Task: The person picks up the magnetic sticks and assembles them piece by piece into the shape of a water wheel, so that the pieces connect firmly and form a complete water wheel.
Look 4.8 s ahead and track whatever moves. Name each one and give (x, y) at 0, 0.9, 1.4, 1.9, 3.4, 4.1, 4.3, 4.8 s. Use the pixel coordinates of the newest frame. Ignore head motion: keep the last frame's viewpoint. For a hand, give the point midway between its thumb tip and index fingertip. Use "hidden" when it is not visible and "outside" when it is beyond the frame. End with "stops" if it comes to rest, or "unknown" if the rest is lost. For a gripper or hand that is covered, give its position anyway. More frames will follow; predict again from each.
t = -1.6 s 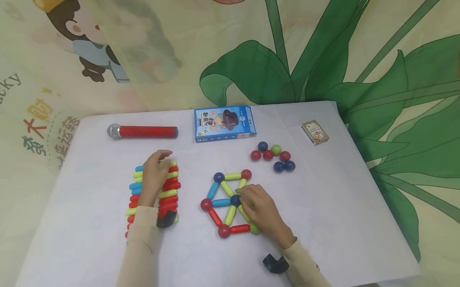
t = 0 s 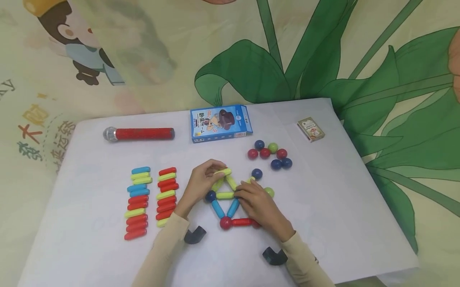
magnetic stick and ball wheel: (239, 195) (237, 202) (235, 203) (234, 204) (233, 206) stops
yellow magnetic stick: (217, 186) (213, 196) (212, 194) (212, 195) (211, 222) stops
yellow magnetic stick: (223, 173) (231, 175) (231, 179) (231, 179) (208, 198) hidden hidden hidden
red magnetic stick: (167, 171) (167, 171) (167, 171) (169, 170) (228, 176) stops
left hand: (224, 171) (231, 177) (218, 170) (166, 167) (230, 174) (227, 172) (228, 175) (225, 180)
right hand: (235, 200) (250, 180) (243, 181) (232, 202) (225, 213) (241, 182) (238, 181) (231, 179)

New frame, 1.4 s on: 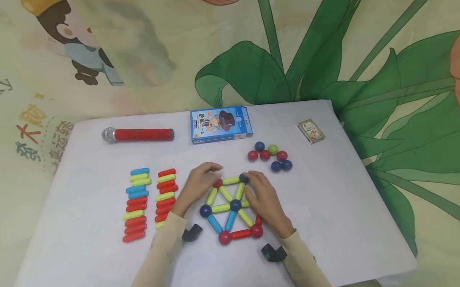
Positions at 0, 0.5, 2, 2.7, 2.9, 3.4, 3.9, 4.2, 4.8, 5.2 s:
yellow magnetic stick: (212, 196) (211, 197) (210, 224) stops
yellow magnetic stick: (231, 181) (231, 181) (208, 200) hidden hidden hidden hidden (208, 196) stops
red magnetic stick: (167, 173) (168, 172) (228, 178) (231, 179) (231, 180) (228, 180) stops
yellow magnetic stick: (160, 225) (160, 225) (160, 225) (160, 225) (160, 225) hidden hidden hidden (163, 238) (168, 239)
left hand: (218, 172) (165, 168) (230, 176) (228, 174) (228, 177) (225, 182) (226, 183) (209, 180) (162, 232) (176, 234)
right hand: (243, 183) (232, 204) (225, 215) (241, 184) (238, 182) (231, 181) (229, 181) (242, 181) (247, 192) (247, 189)

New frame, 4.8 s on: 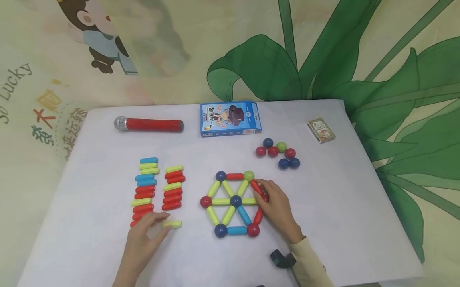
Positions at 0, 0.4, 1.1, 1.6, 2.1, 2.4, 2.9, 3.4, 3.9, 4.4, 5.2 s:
yellow magnetic stick: (172, 225) (177, 225) (238, 197) (238, 197) (238, 197) (237, 199) (236, 202) (236, 202) hidden hidden hidden
blue magnetic ball: (283, 163) (283, 163) (283, 163) (267, 172) (249, 183) (237, 195) stops
red magnetic stick: (171, 206) (171, 206) (171, 206) (171, 206) (171, 206) (171, 206) (171, 206) (173, 208) (228, 184) (257, 188) (252, 193)
left hand: (168, 221) (181, 224) (238, 198) (238, 198) (238, 198) (236, 197) (168, 200) (175, 208) (227, 187) (240, 193) (240, 194)
right hand: (253, 188) (253, 185) (253, 185) (271, 165) (246, 183) (233, 197) (258, 183) (271, 180) (245, 181) (261, 185) (258, 190)

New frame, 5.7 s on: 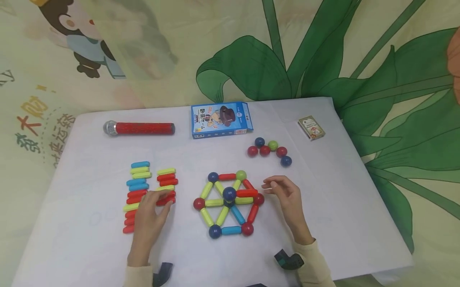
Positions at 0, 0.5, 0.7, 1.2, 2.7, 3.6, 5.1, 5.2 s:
magnetic stick and ball wheel: (229, 202) (229, 202) (229, 202) (229, 202) (229, 202) (229, 202) (220, 184) (221, 184)
yellow magnetic stick: (206, 218) (206, 218) (206, 218) hidden hidden hidden (225, 208) (226, 209)
yellow magnetic stick: (206, 190) (206, 190) (206, 190) (206, 190) (206, 190) (206, 190) (202, 200) (201, 200)
red magnetic stick: (227, 177) (227, 177) (227, 177) (227, 177) (227, 177) (227, 177) (198, 175) (198, 175)
blue magnetic ball: (229, 194) (229, 194) (229, 194) hidden (229, 195) (229, 195) (220, 175) (219, 174)
red magnetic stick: (247, 193) (247, 193) (247, 193) (247, 193) (247, 193) (247, 193) (225, 160) (224, 160)
red magnetic stick: (167, 201) (171, 201) (189, 191) (259, 177) (261, 196) hidden (230, 154) (230, 154)
blue magnetic ball: (286, 161) (286, 161) (286, 161) (286, 161) (288, 164) (263, 191) (228, 147) (228, 147)
red magnetic stick: (170, 195) (170, 195) (170, 195) (170, 195) (170, 195) (170, 195) (181, 192) (187, 189)
red magnetic ball: (252, 151) (252, 151) (252, 151) (252, 151) (252, 151) (252, 151) (243, 140) (240, 136)
left hand: (171, 198) (171, 201) (188, 193) (236, 181) (243, 195) (242, 193) (180, 194) (186, 192)
right hand: (267, 182) (271, 181) (265, 178) (259, 176) (288, 159) (262, 187) (235, 154) (237, 156)

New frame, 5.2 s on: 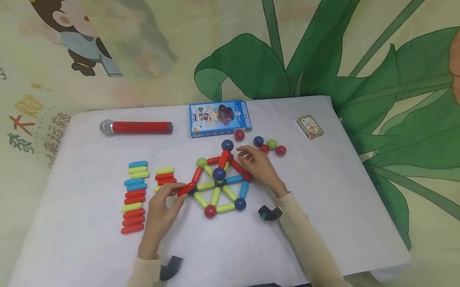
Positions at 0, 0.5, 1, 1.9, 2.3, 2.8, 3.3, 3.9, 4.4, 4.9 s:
red magnetic stick: (186, 189) (227, 185) (238, 173) (234, 170) stops
red magnetic ball: (239, 135) (234, 142) (234, 142) hidden hidden hidden hidden hidden hidden hidden
yellow magnetic stick: (164, 188) (164, 188) (164, 188) (164, 188) (165, 188) (170, 186) (240, 176) (250, 171) stops
left hand: (186, 192) (226, 188) (220, 176) (215, 173) (164, 191) (166, 189) (226, 184) (204, 178) (214, 173) (227, 171)
right hand: (236, 155) (232, 179) (241, 169) (241, 163) (264, 167) (264, 169) (245, 174) (247, 169) (263, 157) (280, 149)

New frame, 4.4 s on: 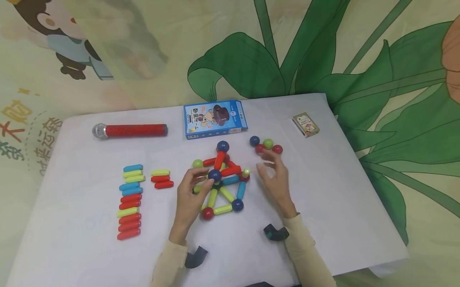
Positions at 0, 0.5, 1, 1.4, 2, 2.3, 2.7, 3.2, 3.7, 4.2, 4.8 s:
magnetic stick and ball wheel: (216, 184) (216, 185) (217, 185) (217, 185) (216, 185) (218, 184) (229, 184) stops
yellow magnetic stick: hidden hidden hidden hidden (198, 203) (200, 203) (249, 201) stops
red magnetic stick: (193, 177) (193, 177) (193, 177) (193, 177) (195, 176) (198, 183) (204, 193) stops
yellow magnetic stick: hidden hidden hidden hidden (217, 183) (222, 183) (231, 181) hidden hidden hidden hidden
blue magnetic ball: (214, 176) (215, 177) (216, 177) (217, 177) (216, 176) (217, 176) (232, 175) stops
red magnetic stick: (231, 171) (231, 171) (231, 171) (231, 171) (232, 172) (234, 171) (242, 163) stops
red magnetic ball: (277, 149) (277, 152) (247, 167) (248, 166) (248, 167) (249, 167) (251, 152) stops
red magnetic stick: (164, 185) (164, 185) (164, 185) (164, 185) (164, 185) (164, 185) (164, 185) (166, 186) (196, 176) (216, 175) (217, 172)
left hand: (210, 175) (223, 173) (226, 175) (228, 175) (193, 166) (197, 167) (191, 180) (166, 185) (195, 178) (214, 177) (215, 173)
right hand: (259, 157) (276, 148) (249, 165) (249, 164) (245, 174) (245, 172) (248, 162) stops

